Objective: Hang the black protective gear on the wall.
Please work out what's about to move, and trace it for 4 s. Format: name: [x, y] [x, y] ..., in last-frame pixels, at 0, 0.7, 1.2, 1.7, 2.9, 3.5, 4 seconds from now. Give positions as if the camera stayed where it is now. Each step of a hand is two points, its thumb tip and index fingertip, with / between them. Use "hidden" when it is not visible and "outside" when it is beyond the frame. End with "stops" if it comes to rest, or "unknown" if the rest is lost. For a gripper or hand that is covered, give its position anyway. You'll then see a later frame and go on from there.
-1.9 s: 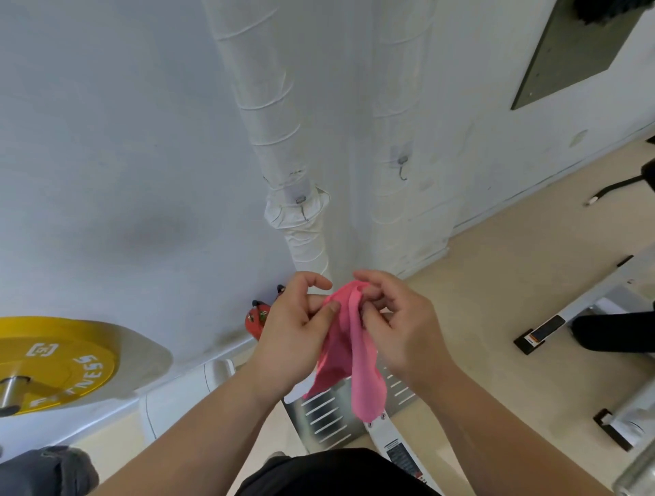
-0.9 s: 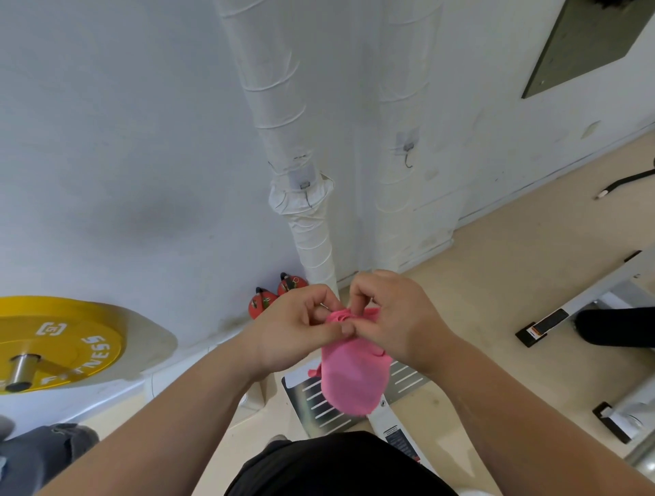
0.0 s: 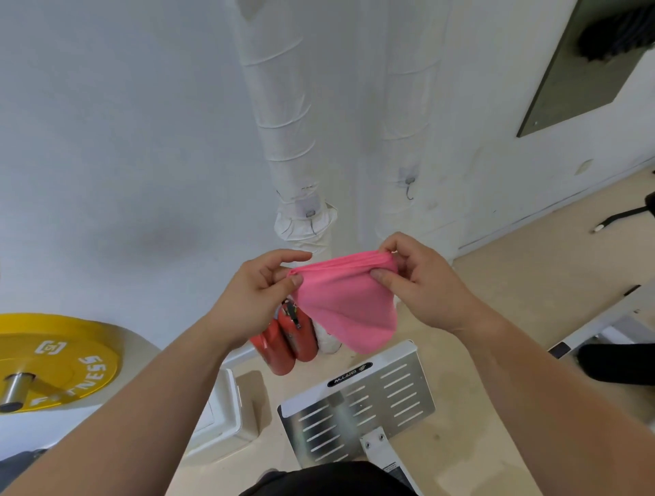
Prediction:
pink cloth: [350, 299] [360, 314] [350, 311] [323, 309] [325, 326] [334, 339] [315, 316]
left hand: [299, 274]/[313, 256] [337, 286]/[365, 246] [334, 260]/[366, 249] [255, 266]/[279, 240] [315, 330]/[330, 299] [297, 296]/[313, 280] [285, 311]/[293, 287]
right hand: [372, 271]/[376, 265] [385, 260]/[372, 276] [371, 338]/[369, 322] [386, 361]/[370, 337] [347, 317]/[352, 282] [358, 297]/[359, 270] [337, 319]/[331, 298]

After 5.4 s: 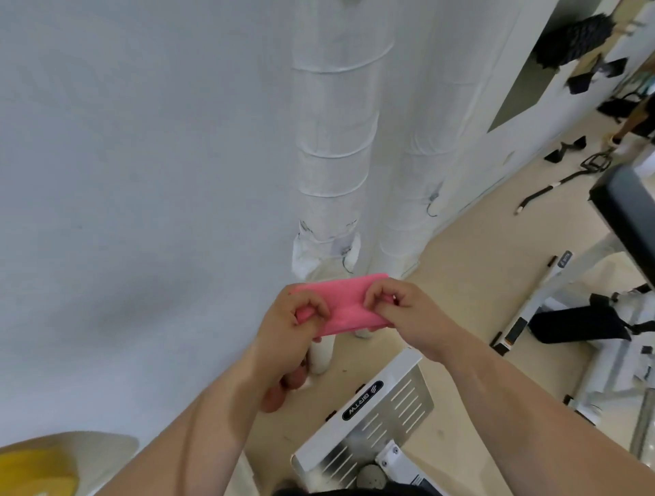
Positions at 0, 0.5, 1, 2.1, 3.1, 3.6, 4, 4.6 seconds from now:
pink cloth: [344, 304] [369, 284] [349, 249] [344, 257] [348, 263] stops
left hand: [316, 319]/[326, 315] [360, 307]/[358, 300] [335, 275]/[338, 273] [343, 270]/[333, 281] [365, 309]/[345, 280] [421, 448]/[402, 399] outside outside
right hand: [372, 307]/[366, 308] [381, 298]/[383, 289] [367, 257]/[366, 257] [352, 264]/[365, 256] [380, 292]/[380, 256] [467, 460]/[474, 414] outside outside

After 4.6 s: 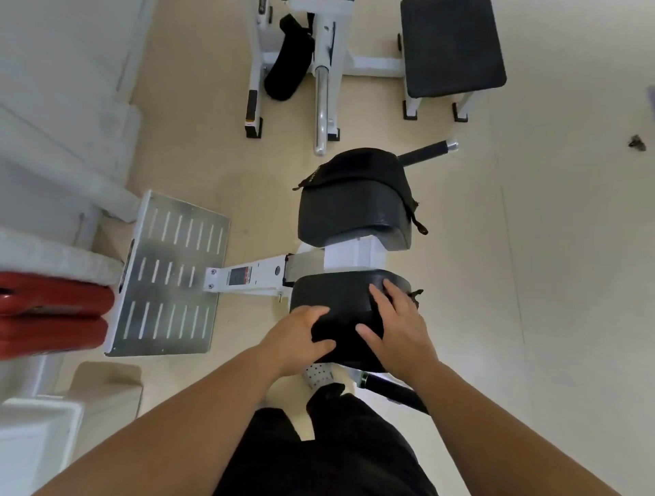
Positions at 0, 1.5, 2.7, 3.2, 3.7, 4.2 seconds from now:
black wrist wrap: [353, 332] [298, 238] [246, 241] [87, 279] outside outside
black wrist wrap: [360, 169] [358, 171] [341, 177] [250, 323] [163, 350] [38, 354]
left hand: [333, 341]/[326, 305] [283, 231]/[289, 227] [226, 237]/[236, 229] [83, 247]/[91, 231] outside/[18, 307] outside
right hand: [358, 325]/[373, 288] [367, 176]/[392, 171] [341, 193]/[341, 186] [199, 303]/[190, 307] outside outside

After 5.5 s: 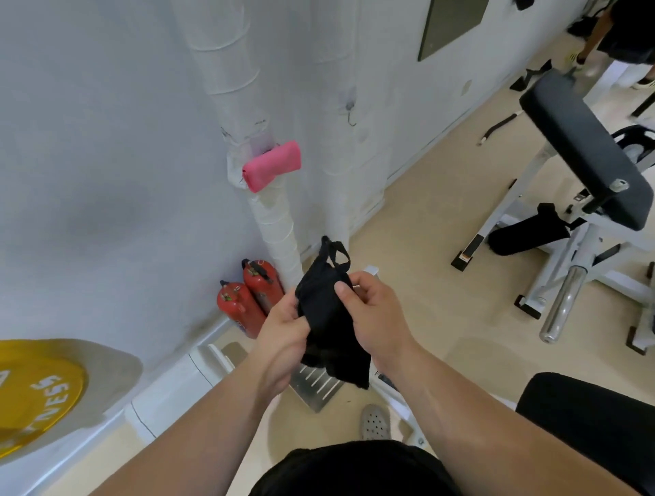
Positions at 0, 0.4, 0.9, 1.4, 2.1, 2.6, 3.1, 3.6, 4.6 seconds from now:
black wrist wrap: [325, 312] [356, 271] [362, 243] [344, 241] [245, 242] [254, 240] [356, 177] [384, 165] [384, 179]
black wrist wrap: [334, 325] [364, 282] [366, 253] [348, 252] [250, 248] [257, 246] [360, 180] [388, 169] [388, 182]
left hand: [331, 308]/[331, 284] [347, 252]/[366, 245] [357, 222]/[373, 215] [333, 221]/[344, 210] [237, 218]/[250, 219] [250, 213]/[261, 217] [345, 168]/[354, 169] [369, 157]/[379, 157] [374, 164]/[376, 174]
right hand: [338, 283]/[332, 288] [361, 237]/[361, 251] [369, 207]/[370, 213] [350, 204]/[350, 208] [270, 201]/[265, 185] [274, 175]/[278, 177] [356, 127]/[362, 129] [394, 139]/[390, 142] [399, 140]/[386, 138]

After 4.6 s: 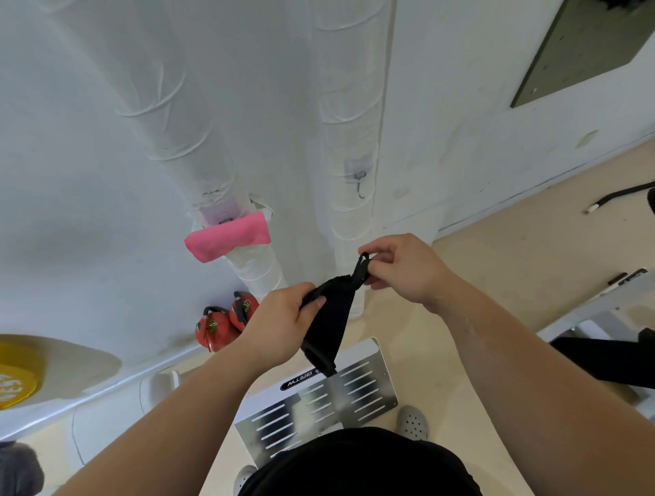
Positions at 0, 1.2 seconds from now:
black wrist wrap: [327, 319] [381, 244]
black wrist wrap: [332, 325] [384, 248]
left hand: [319, 294]/[312, 314] [378, 217]/[381, 227]
right hand: [374, 265]/[361, 254] [377, 212]/[381, 218]

